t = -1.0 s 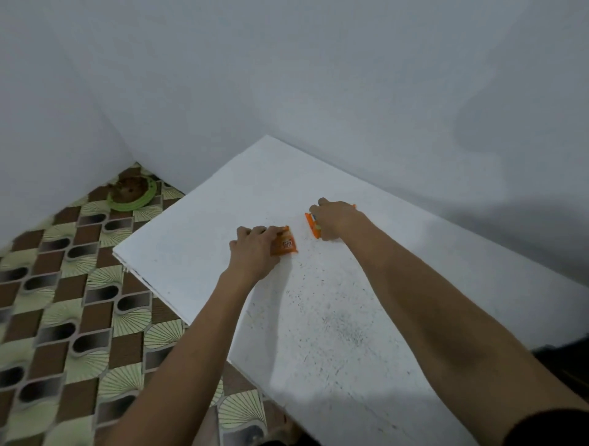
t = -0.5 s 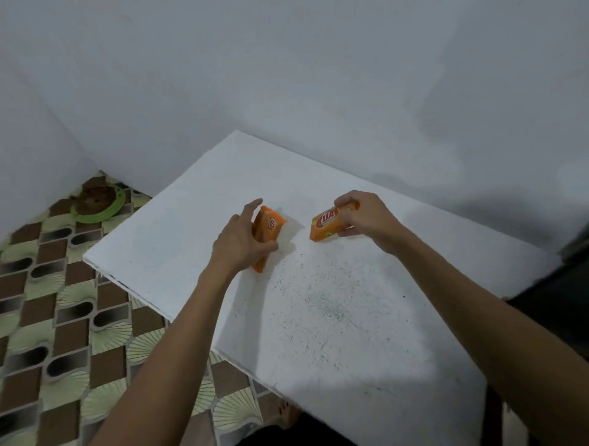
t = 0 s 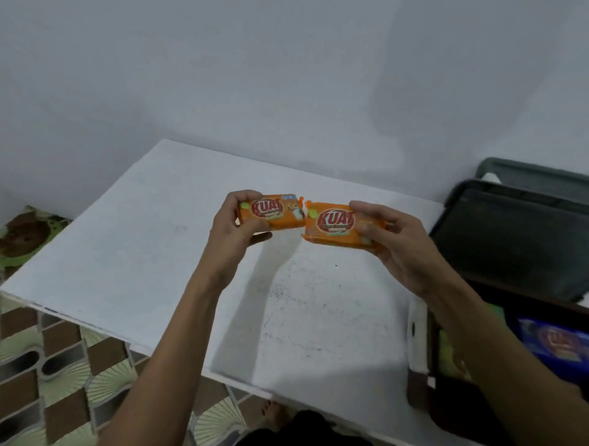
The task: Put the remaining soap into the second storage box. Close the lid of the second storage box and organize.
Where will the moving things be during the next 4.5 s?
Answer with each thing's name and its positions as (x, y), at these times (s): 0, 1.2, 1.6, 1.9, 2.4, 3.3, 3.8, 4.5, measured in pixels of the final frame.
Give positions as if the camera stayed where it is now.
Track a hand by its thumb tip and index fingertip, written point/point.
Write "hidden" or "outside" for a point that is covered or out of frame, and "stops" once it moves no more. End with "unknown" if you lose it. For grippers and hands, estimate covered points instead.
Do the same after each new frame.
orange Kuat soap bar: (271, 212) (482, 292) (488, 296) (492, 298) (564, 341) (569, 405) stops
orange Kuat soap bar: (342, 225) outside (577, 412) outside outside hidden hidden hidden
left hand: (266, 225)/(263, 200) (470, 302)/(485, 272) (482, 310)/(487, 275) (489, 312)/(493, 276) (569, 359)/(562, 307) (483, 324)/(480, 304) (488, 323)/(484, 304) (490, 212)/(452, 216)
right hand: (361, 227)/(351, 210) outside/(582, 386) (578, 400)/(574, 375) outside outside outside outside outside

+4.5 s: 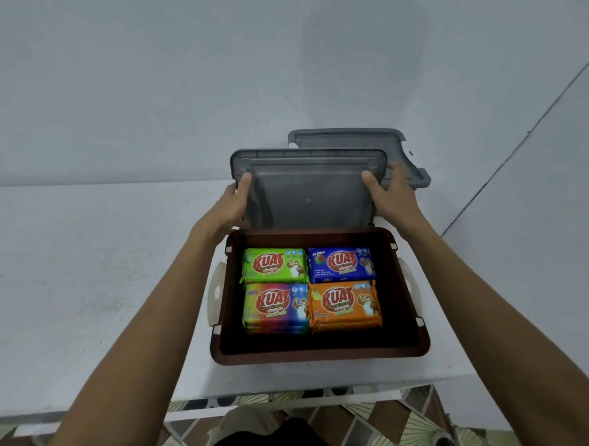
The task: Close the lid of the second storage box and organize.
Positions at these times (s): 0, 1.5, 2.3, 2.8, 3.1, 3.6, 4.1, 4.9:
gray plastic box lid: (308, 190) (314, 270) (316, 290) (315, 290) (317, 291) (329, 282) (367, 249) (373, 239)
brown plastic storage box: (316, 297) (316, 297) hidden hidden hidden hidden (371, 307) (372, 296)
left hand: (248, 170)/(245, 184) (233, 250)/(235, 229) (236, 268)/(227, 268) (240, 265)/(220, 270) (259, 281)/(232, 269) (242, 268)/(246, 256) (297, 234)/(297, 224) (303, 225)/(298, 213)
right hand: (365, 167)/(379, 162) (390, 247)/(384, 231) (393, 266)/(409, 249) (392, 270)/(398, 263) (392, 274)/(393, 260) (394, 265)/(402, 242) (429, 231)/(435, 216) (432, 222)/(437, 210)

